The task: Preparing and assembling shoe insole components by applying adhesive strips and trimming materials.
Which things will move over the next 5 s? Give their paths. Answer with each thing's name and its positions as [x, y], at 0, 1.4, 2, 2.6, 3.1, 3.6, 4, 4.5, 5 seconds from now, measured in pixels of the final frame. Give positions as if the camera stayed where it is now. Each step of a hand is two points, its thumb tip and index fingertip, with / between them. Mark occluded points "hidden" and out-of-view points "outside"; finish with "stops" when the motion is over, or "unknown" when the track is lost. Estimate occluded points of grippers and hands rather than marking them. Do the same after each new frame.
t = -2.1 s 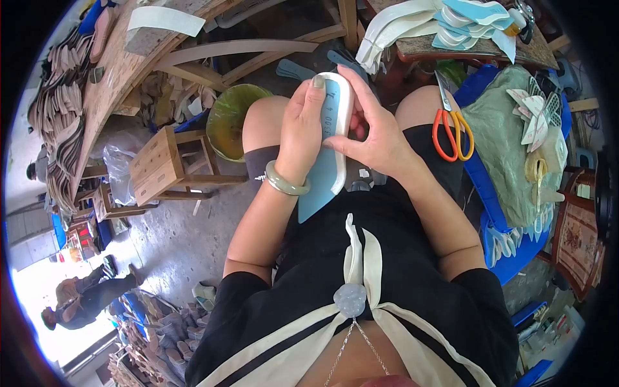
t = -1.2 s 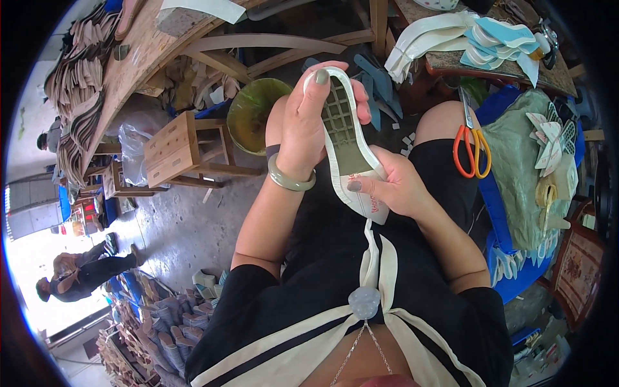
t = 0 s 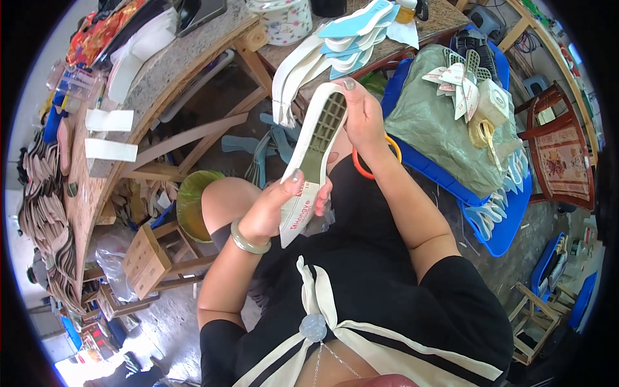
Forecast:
blue insole with white edge wrap: [311, 163] [350, 29] [365, 38] [328, 76] [268, 165] [231, 213] [181, 225] [183, 271] [168, 291]
stack of blue and white insoles: [356, 35] [356, 35] [371, 42] [352, 38] [270, 130] [245, 164] [197, 189] [177, 276] [186, 262]
thin rubber band: hidden hidden hidden hidden [375, 5] [353, 10] [330, 31] [279, 89] [205, 210]
left hand: [288, 170]/[331, 156] [357, 23]/[351, 35] [374, 31]/[366, 42] [345, 88]/[328, 51] [257, 140]/[288, 121] [220, 161]/[252, 147] [212, 212]/[229, 186] [185, 284]/[191, 240] [217, 314]/[238, 291]
right hand: [346, 84]/[327, 87] [370, 39]/[372, 44] [377, 34]/[379, 35] [383, 75]/[375, 41] [366, 11]/[366, 12] outside [288, 98]/[275, 102] [204, 201]/[194, 204] [183, 209]/[179, 208]

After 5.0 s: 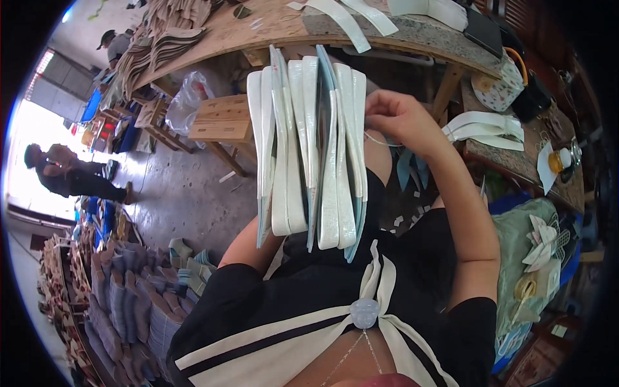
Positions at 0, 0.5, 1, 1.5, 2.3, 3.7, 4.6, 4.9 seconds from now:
blue insole with white edge wrap: [261, 155] [268, 161] [289, 169] [269, 162] [284, 159] [331, 170] [332, 150] [334, 144]
stack of blue and white insoles: [309, 153] [317, 161] [333, 169] [319, 165] [328, 161] [353, 172] [355, 160] [361, 154]
thin rubber band: [379, 140] [384, 153] [388, 167] [392, 181] [394, 169] [364, 188] [375, 151] [409, 155]
left hand: [276, 212]/[318, 215] [292, 202]/[335, 209] [319, 199]/[361, 208] [300, 206]/[342, 217] [320, 197]/[359, 213] [323, 177]/[360, 167] [331, 155]/[361, 150] [324, 153]/[355, 155]
right hand: [366, 121]/[362, 117] [382, 148]/[378, 144] [371, 101]/[358, 102] [402, 174]/[394, 170] [401, 164]/[403, 174] [380, 220]/[372, 214] [423, 178]/[407, 179] [441, 184]/[436, 187]

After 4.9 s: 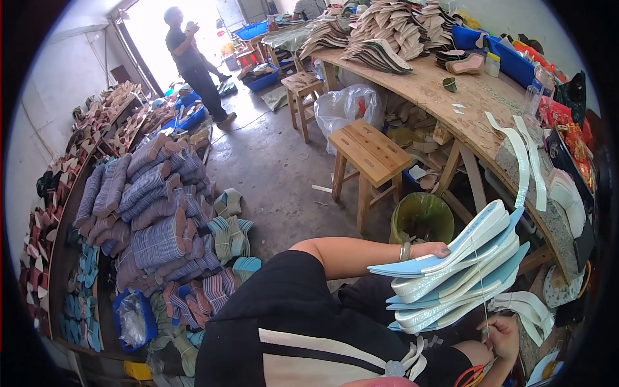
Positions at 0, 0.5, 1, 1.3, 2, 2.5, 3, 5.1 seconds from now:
blue insole with white edge wrap: [450, 250] [457, 249] [432, 256] [430, 225] [435, 274] [439, 304] [441, 275] [440, 300]
stack of blue and white insoles: [459, 271] [475, 277] [467, 277] [467, 257] [484, 289] [488, 311] [482, 293] [461, 310]
thin rubber band: [483, 295] [488, 295] [495, 295] [504, 281] [487, 314] [467, 327] hidden hidden
left hand: [441, 251]/[454, 268] [450, 253]/[477, 260] [436, 279]/[456, 273] [440, 259]/[460, 269] [427, 279]/[445, 294] [437, 311]/[446, 320] [435, 283]/[449, 290] [456, 292]/[472, 277]
right hand: [484, 330]/[480, 330] [491, 327]/[482, 329] [517, 375]/[522, 362] [521, 326]/[529, 285] [511, 298]/[501, 270] [466, 335]/[492, 293] [447, 297]/[460, 273] [473, 331]/[465, 308]

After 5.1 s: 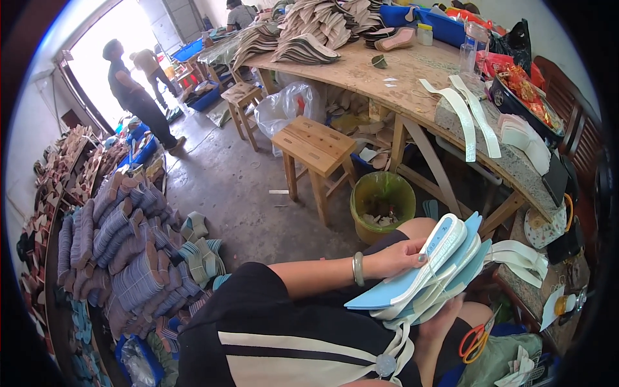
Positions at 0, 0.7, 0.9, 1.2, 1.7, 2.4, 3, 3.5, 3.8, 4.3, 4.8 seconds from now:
blue insole with white edge wrap: [414, 271] [457, 261] [495, 299] [479, 377] outside hidden hidden hidden hidden hidden hidden
stack of blue and white insoles: [433, 276] [485, 317] [497, 355] outside outside outside outside outside outside outside hidden
orange and yellow scissors: [477, 339] [477, 339] [477, 339] [477, 339] [477, 339] [477, 339] [477, 339] [473, 336] [486, 334] [537, 295] [538, 296]
thin rubber band: hidden [445, 286] [473, 323] hidden hidden hidden hidden hidden hidden hidden hidden
left hand: [425, 260]/[442, 241] [475, 267]/[480, 232] [499, 316]/[517, 281] unknown
right hand: [459, 294]/[445, 274] [458, 289]/[483, 277] [474, 337]/[497, 320] outside outside outside outside [460, 344]/[484, 340] [479, 338]/[495, 333] [534, 303]/[538, 302] [504, 289]/[521, 277]

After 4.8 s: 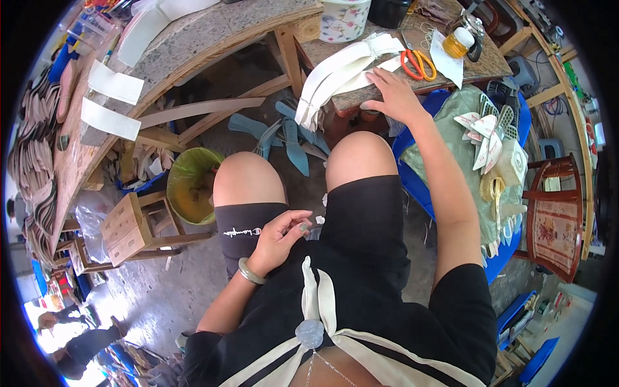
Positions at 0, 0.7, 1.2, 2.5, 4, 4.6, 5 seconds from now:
pair of white adhesive strips: [366, 79] [354, 93] [325, 54] [250, 157] [268, 162] [251, 167] [254, 176]
left hand: [304, 227]/[310, 215] [318, 220]/[322, 208] [321, 214]/[326, 198] [266, 184]/[233, 150] [265, 181]/[246, 150] [251, 181]/[246, 154] [257, 177]/[241, 147]
right hand: [368, 102]/[372, 74] [377, 101]/[374, 85] [351, 30]/[342, 19] [257, 166]/[260, 160] [276, 157]/[271, 158] [254, 170]/[255, 167] [261, 171]/[257, 165]

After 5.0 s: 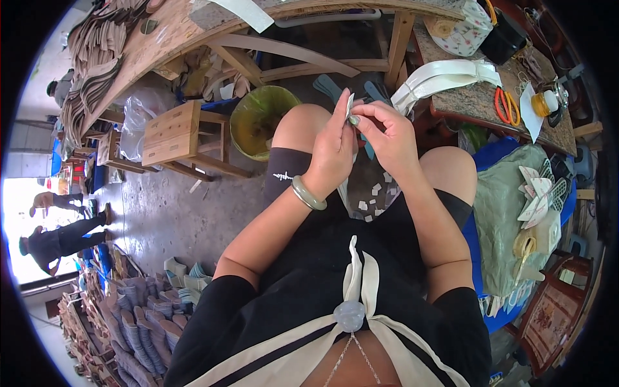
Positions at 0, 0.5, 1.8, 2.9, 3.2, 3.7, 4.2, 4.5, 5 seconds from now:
pair of white adhesive strips: [348, 121] [357, 116] [158, 131] [420, 175] [419, 170] [423, 165] [401, 172] [426, 183] [450, 200]
right hand: [358, 119]/[355, 113] [360, 116]/[359, 113] [373, 179]/[372, 175] [469, 214]/[464, 190] [463, 196]/[460, 185] [466, 201]/[462, 188] [436, 196]/[445, 178] [430, 220]/[450, 193] [457, 194]/[454, 184]

